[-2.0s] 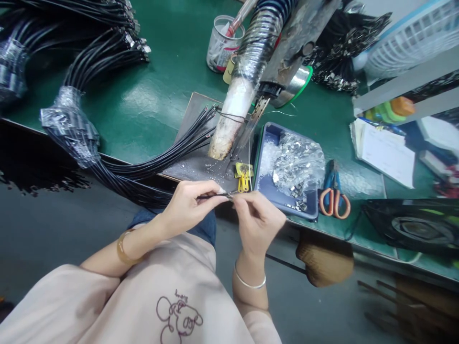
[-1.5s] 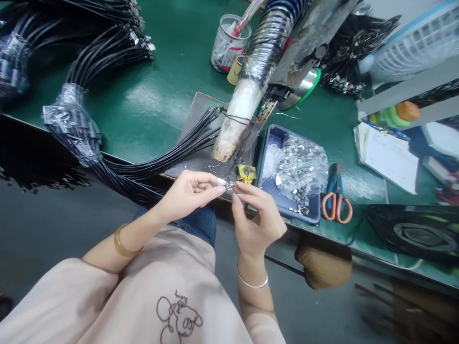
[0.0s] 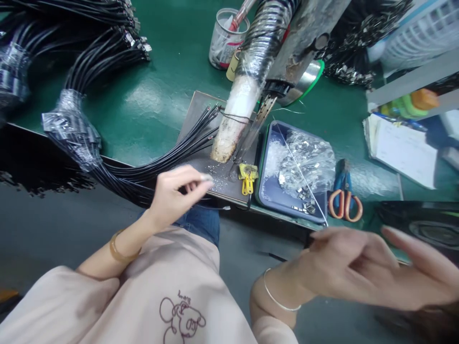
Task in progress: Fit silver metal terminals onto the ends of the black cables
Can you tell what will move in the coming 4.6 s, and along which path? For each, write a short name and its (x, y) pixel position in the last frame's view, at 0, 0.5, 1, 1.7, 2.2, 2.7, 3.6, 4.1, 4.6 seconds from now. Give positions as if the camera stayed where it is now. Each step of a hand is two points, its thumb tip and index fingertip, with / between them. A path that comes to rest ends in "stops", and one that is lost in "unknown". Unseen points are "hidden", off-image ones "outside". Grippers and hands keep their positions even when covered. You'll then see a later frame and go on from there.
black cable with metal terminal: hidden hidden (210, 213) (206, 192) (206, 193) (208, 198) (205, 195) (204, 189) (206, 184)
thin silver solder wire: (301, 174) (288, 145) (284, 152) (244, 158) (241, 161) (245, 166) (241, 162) (244, 161) (247, 156)
left hand: (210, 184)/(210, 184) (191, 139)/(194, 142) (225, 219)/(223, 227) (227, 192)/(223, 197) (225, 191)/(224, 198) (224, 196)/(226, 203) (224, 196)/(219, 207) (226, 193)/(223, 196) (226, 184)/(226, 190)
right hand: (361, 224)/(369, 216) (290, 186)/(298, 195) (294, 192)/(298, 199) (232, 190)/(230, 193) (232, 191)/(229, 193) (234, 197)/(227, 199) (229, 196)/(226, 200) (237, 198)/(237, 198) (234, 189)/(233, 194)

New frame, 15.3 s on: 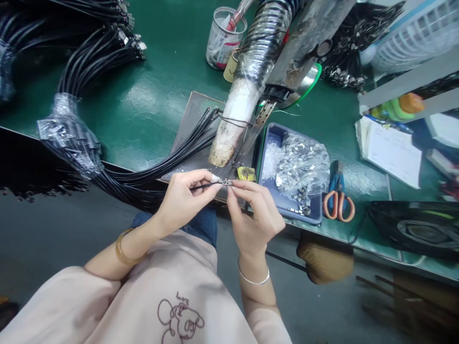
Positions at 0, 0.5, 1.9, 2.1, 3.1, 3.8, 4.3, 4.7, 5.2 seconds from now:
black cable with metal terminal: (202, 186) (201, 184) (201, 189) (202, 189) (203, 186) (203, 186) (203, 187) (205, 210) (191, 216)
thin silver solder wire: (242, 158) (241, 155) (242, 157) (252, 178) (244, 155) (246, 155) (248, 157) (261, 150) (273, 144)
left hand: (219, 187)/(218, 190) (220, 185)/(218, 187) (221, 186)/(215, 186) (220, 187)/(220, 190) (222, 185)/(221, 188) (224, 187)/(226, 190) (223, 187)/(226, 189) (223, 215)/(217, 224) (218, 238)/(203, 236)
right hand: (231, 187)/(229, 192) (230, 186)/(228, 191) (232, 191)/(233, 195) (262, 208)/(273, 202) (230, 188)/(231, 193) stops

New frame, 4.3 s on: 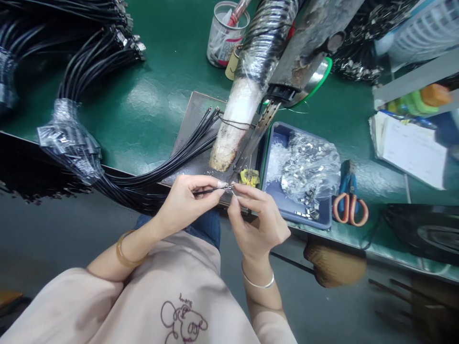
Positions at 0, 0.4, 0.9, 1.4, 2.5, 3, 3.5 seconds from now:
black cable with metal terminal: (204, 191) (206, 215) (191, 223) (198, 203) (208, 206) (206, 205) (201, 201)
thin silver solder wire: (250, 161) (265, 153) (279, 145) (274, 174) (255, 160) (252, 162) (256, 178)
left hand: (225, 191)/(228, 194) (225, 220)/(218, 230) (219, 249)/(203, 243) (222, 204)/(212, 207) (219, 205)/(215, 217) (220, 205)/(219, 213) (222, 202)/(225, 204)

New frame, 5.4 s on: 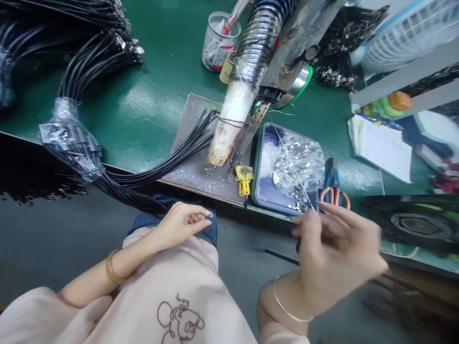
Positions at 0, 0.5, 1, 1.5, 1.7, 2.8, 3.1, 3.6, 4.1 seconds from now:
black cable with metal terminal: hidden (191, 144) (181, 225) (194, 191) (201, 192) (204, 199) (204, 197) (206, 188) (206, 183)
thin silver solder wire: (294, 169) (286, 162) (280, 157) (284, 157) (264, 176) (236, 174) (238, 171) (241, 163) (240, 156)
left hand: (209, 220)/(210, 223) (190, 151)/(196, 149) (204, 256)/(202, 238) (215, 193)/(208, 191) (226, 196)/(215, 193) (224, 200)/(218, 209) (222, 202)/(217, 197) (224, 192)/(223, 197) (227, 186)/(223, 188)

